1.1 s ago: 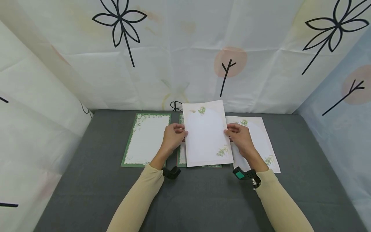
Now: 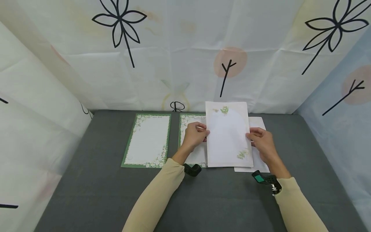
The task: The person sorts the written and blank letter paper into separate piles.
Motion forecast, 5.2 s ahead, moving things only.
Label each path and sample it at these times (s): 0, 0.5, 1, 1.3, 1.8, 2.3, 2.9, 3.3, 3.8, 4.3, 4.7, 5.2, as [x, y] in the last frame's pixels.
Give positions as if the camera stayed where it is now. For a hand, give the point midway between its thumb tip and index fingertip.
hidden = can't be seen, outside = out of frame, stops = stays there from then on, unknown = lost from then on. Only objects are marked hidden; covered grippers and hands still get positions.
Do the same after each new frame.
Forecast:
white letter paper with floral corners: [228, 133] [238, 135] [242, 137] [245, 138] [248, 139] [250, 141] stops
left hand: [208, 131] [217, 132] [221, 134] [223, 134] [225, 136] [227, 138] [231, 142] [230, 144] [229, 143] [230, 136] [221, 133] [201, 131]
right hand: [247, 132] [257, 133] [262, 134] [264, 135] [267, 136] [270, 138] [271, 141] [271, 142] [271, 142] [269, 139] [258, 134] [241, 133]

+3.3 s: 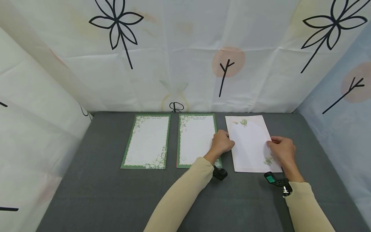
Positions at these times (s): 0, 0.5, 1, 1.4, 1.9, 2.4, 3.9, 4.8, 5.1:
left hand: [229, 144] [228, 143] [229, 136] [220, 133] [200, 131] [185, 131] [180, 136] stops
right hand: [271, 141] [271, 141] [268, 138] [257, 134] [241, 133] [226, 133] [215, 137] stops

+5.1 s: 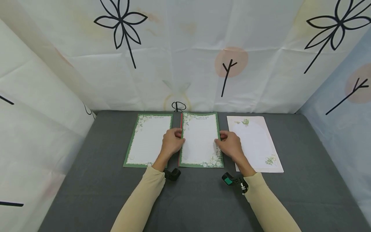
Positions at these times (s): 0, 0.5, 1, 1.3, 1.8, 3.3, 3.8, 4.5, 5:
green-bordered letter paper with writing: [201, 139] [200, 138] [200, 133] [201, 132] [200, 131] [174, 134] [167, 136] [161, 138] [159, 139]
left hand: [182, 135] [182, 135] [180, 133] [180, 130] [179, 130] [153, 131] [147, 133] [142, 135] [136, 133]
right hand: [218, 136] [218, 135] [220, 135] [220, 135] [220, 133] [193, 132] [184, 133] [176, 133] [174, 133]

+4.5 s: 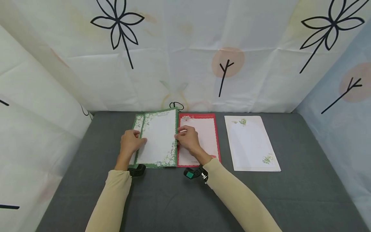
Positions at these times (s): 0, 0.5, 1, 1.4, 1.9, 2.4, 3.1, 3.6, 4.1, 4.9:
green-bordered letter paper with writing: [159, 139] [157, 139] [150, 140] stops
left hand: [140, 135] [134, 134] [133, 134] [133, 135] [131, 135] [131, 135] [139, 129] [157, 130] [168, 132] [178, 135]
right hand: [174, 133] [172, 134] [167, 135] [166, 142] [166, 142] [165, 140] [173, 134] [182, 133] [191, 131] [211, 133]

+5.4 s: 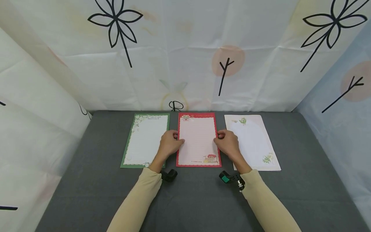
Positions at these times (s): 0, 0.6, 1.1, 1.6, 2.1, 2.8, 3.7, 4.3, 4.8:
red-bordered letter paper: [198, 139] [198, 139] [198, 139] [198, 139] [198, 139] [198, 139] [198, 136] [204, 133] [213, 132]
left hand: [180, 137] [180, 136] [180, 136] [180, 135] [180, 135] [180, 134] [180, 132] [183, 131] [191, 132]
right hand: [217, 136] [216, 136] [216, 136] [216, 136] [217, 136] [215, 135] [216, 132] [223, 131] [234, 129]

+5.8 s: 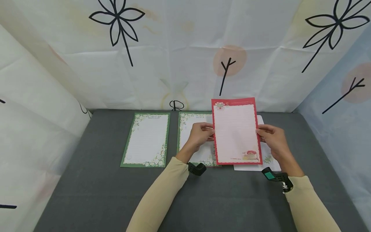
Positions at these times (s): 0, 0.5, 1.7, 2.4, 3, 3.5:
red-bordered letter paper: [236, 131] [245, 135] [251, 141] stops
left hand: [214, 129] [224, 132] [231, 137] [231, 143] stops
right hand: [258, 128] [266, 130] [272, 136] [271, 138] [271, 138] [272, 134]

